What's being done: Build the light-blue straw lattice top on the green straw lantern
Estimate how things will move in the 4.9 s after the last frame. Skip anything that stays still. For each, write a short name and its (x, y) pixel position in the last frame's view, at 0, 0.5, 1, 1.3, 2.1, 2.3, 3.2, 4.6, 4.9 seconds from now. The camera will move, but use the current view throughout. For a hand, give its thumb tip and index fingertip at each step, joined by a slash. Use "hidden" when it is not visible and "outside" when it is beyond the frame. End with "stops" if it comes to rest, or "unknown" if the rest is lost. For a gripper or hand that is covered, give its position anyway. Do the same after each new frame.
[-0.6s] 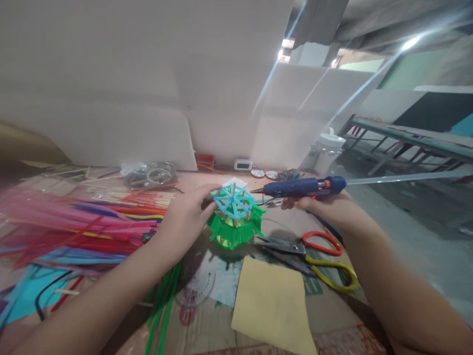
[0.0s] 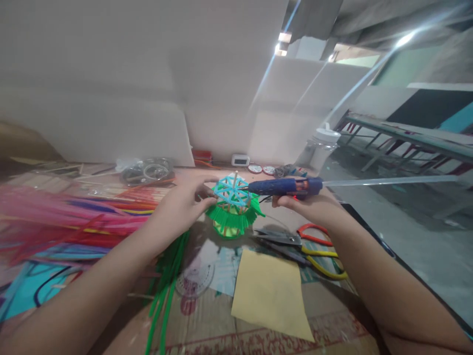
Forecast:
blue hot glue gun: (285, 187) (287, 189) (284, 190) (283, 190) (283, 188) (284, 189) (302, 179) (284, 188) (282, 189)
left hand: (215, 198)/(219, 182) (226, 206)/(231, 186) (225, 207)/(232, 185) (226, 207)/(234, 185) (225, 206)/(233, 187) (225, 206)/(232, 187) (235, 213)/(244, 187) (234, 214)/(226, 173) (236, 210)/(230, 174)
right hand: (271, 199)/(277, 203) (272, 200)/(272, 188) (269, 200)/(269, 185) (268, 199)/(269, 186) (268, 198)/(268, 181) (270, 199)/(266, 184) (293, 189)/(287, 198) (270, 200)/(268, 188) (268, 200)/(266, 182)

